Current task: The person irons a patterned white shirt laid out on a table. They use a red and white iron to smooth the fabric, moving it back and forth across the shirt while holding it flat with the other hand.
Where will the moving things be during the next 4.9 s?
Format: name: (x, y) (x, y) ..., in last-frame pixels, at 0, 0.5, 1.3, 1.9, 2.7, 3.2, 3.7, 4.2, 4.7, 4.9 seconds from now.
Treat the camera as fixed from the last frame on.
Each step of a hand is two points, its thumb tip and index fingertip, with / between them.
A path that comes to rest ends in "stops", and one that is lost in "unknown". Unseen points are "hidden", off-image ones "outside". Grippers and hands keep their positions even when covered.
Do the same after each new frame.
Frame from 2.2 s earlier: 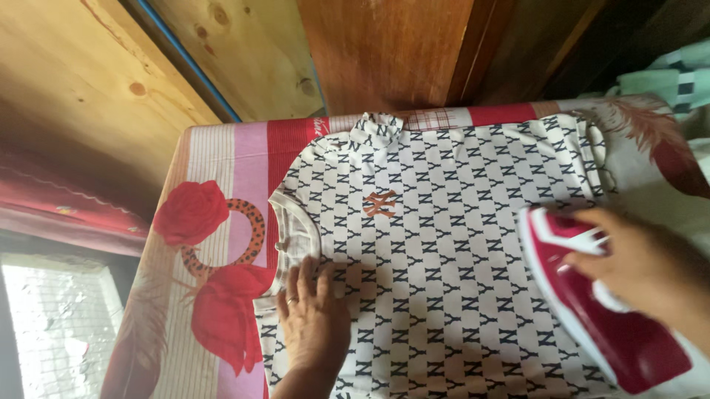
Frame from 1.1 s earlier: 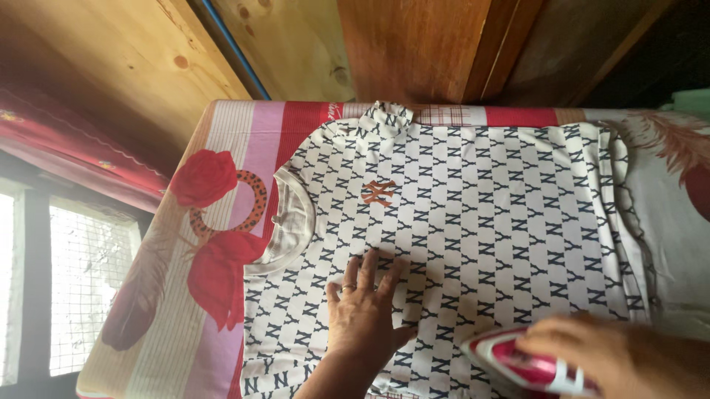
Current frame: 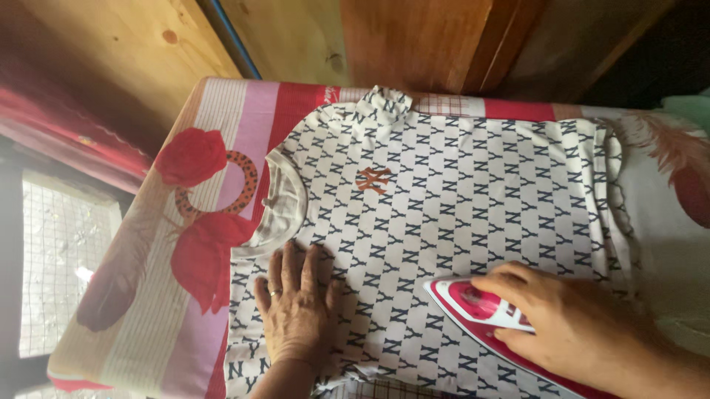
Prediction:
red and white iron: (527, 336) (402, 294) (444, 315) (455, 318) (372, 212) (379, 213) (439, 279) (369, 228) (344, 203) (372, 221)
left hand: (335, 283)/(311, 244) (313, 289)/(301, 251) (307, 291)/(278, 242) (314, 332)/(277, 241) (260, 250)/(224, 248) (257, 234)/(241, 253) (256, 248)/(241, 250) (253, 245)/(240, 251) stops
right hand: (505, 336)/(486, 285) (358, 276)/(353, 235) (401, 298)/(399, 251) (417, 295)/(424, 249) (334, 182)/(340, 148) (343, 179)/(350, 145) (408, 255)/(417, 216) (333, 203)/(335, 166) (303, 176)/(308, 144) (338, 184)/(349, 151)

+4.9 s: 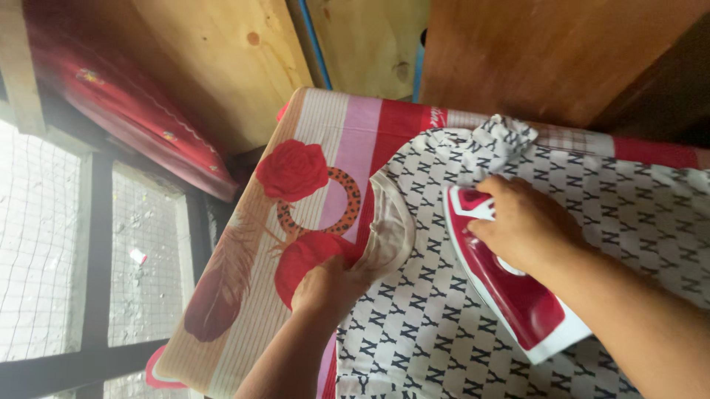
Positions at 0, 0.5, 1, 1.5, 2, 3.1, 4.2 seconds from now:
red and white iron: (513, 272) (708, 315) outside (583, 365) (495, 355) (534, 355) (543, 324)
left hand: (372, 273)/(345, 273) (368, 282)/(352, 275) (361, 291)/(357, 294) (354, 290)/(349, 302) (358, 313)/(343, 315) (388, 313)/(370, 270) (421, 373)/(393, 280)
right hand: (474, 227)/(485, 191) (676, 246)/(703, 221) (700, 226)/outside (540, 345)/(532, 299) (455, 354)/(426, 312) (498, 347)/(475, 299) (494, 297)/(493, 249)

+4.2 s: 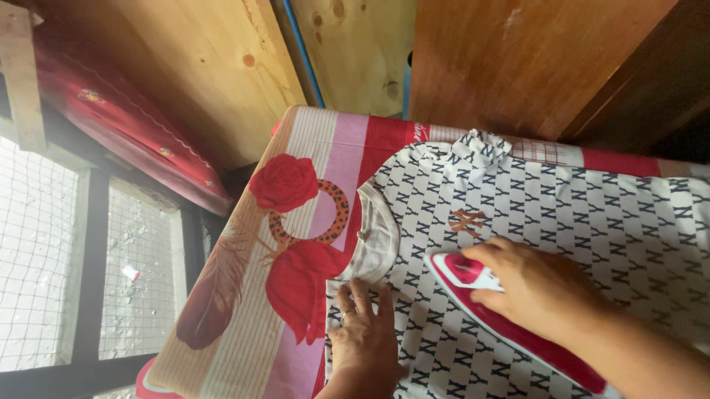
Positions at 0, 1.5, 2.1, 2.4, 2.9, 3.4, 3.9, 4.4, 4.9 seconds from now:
red and white iron: (517, 321) (613, 320) (515, 267) (539, 277) (631, 328) (527, 311) (596, 368) (520, 331) (620, 358)
left hand: (405, 374)/(378, 285) (405, 301)/(409, 244) (396, 289)/(409, 260) (396, 293)/(410, 258) (419, 322)/(401, 253) (419, 331)/(376, 259) stops
right hand: (472, 297)/(470, 252) (565, 281)/(579, 243) (474, 237)/(475, 201) (496, 243)/(503, 204) (593, 289)/(582, 255) (480, 293)/(469, 248) (573, 377)/(548, 316) (478, 316)/(467, 270) (578, 338)/(578, 283)

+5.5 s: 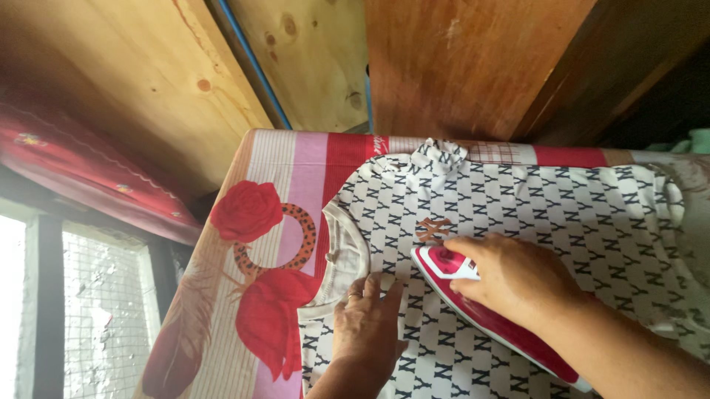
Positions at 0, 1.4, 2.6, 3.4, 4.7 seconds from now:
red and white iron: (499, 314) (480, 265) (458, 243) (579, 301) (623, 298)
left hand: (403, 347)/(397, 284) (406, 315)/(385, 242) (406, 312)/(384, 243) (448, 318)/(433, 239) (471, 302)/(464, 248)
right hand: (452, 288)/(453, 241) (437, 234)/(452, 196) (413, 217)/(415, 180) (535, 260)/(548, 228) (583, 249)/(604, 220)

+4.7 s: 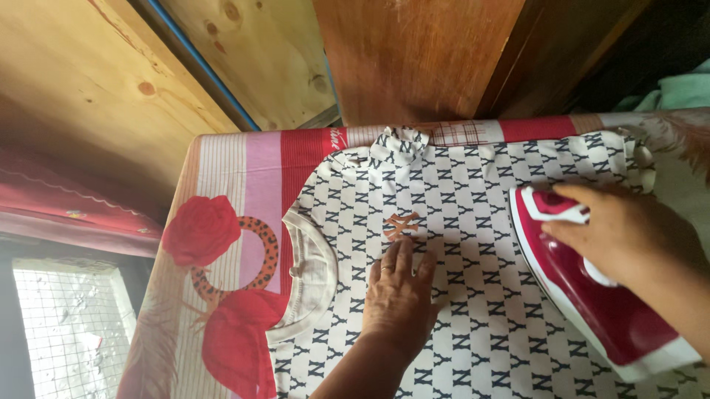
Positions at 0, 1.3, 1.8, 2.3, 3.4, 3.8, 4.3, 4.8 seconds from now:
red and white iron: (597, 282) (621, 291) (629, 261) (632, 310) (595, 319) (580, 257) (579, 265) (552, 310)
left hand: (442, 305)/(430, 248) (479, 269)/(473, 219) (479, 279)/(473, 220) (479, 283)/(473, 221) (467, 313)/(454, 228) (465, 313)/(451, 226) (461, 318)/(448, 233) (456, 316)/(416, 225)
right hand: (553, 234)/(573, 199) (599, 235)/(603, 217) (599, 204)/(609, 183) (610, 254)/(629, 228) (571, 260)/(585, 232) (545, 199)/(558, 172) (541, 214)/(551, 185) (495, 252)/(503, 217)

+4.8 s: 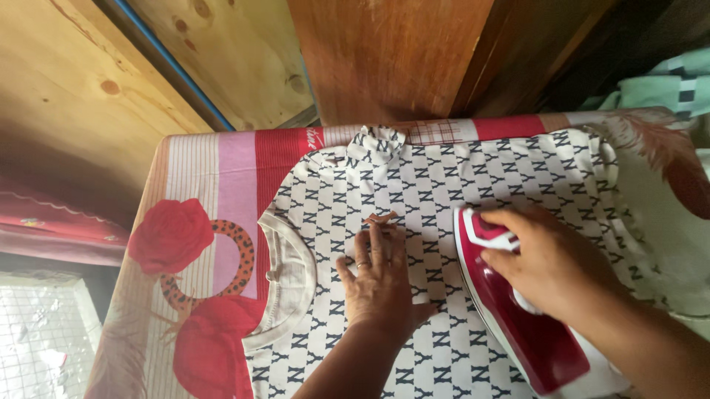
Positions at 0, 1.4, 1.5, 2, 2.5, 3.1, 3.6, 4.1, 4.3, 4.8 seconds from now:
red and white iron: (527, 305) (517, 305) (505, 293) (467, 244) (491, 297) (447, 262) (444, 255) (479, 316) (452, 296) (411, 248)
left hand: (435, 315)/(394, 225) (425, 321)/(373, 239) (424, 322)/(374, 238) (422, 318)/(371, 238) (408, 322)/(351, 242) (398, 322)/(341, 242) (397, 325)/(343, 244) (396, 330)/(337, 251) (394, 329)/(334, 254) (391, 326)/(331, 253)
right hand: (472, 249)/(479, 215) (469, 264)/(479, 224) (456, 255)/(463, 214) (420, 203)/(422, 172) (445, 264)/(441, 230) (400, 227)/(396, 194) (389, 222)/(391, 188) (430, 285)/(415, 246) (403, 264)/(393, 226) (359, 217)/(360, 181)

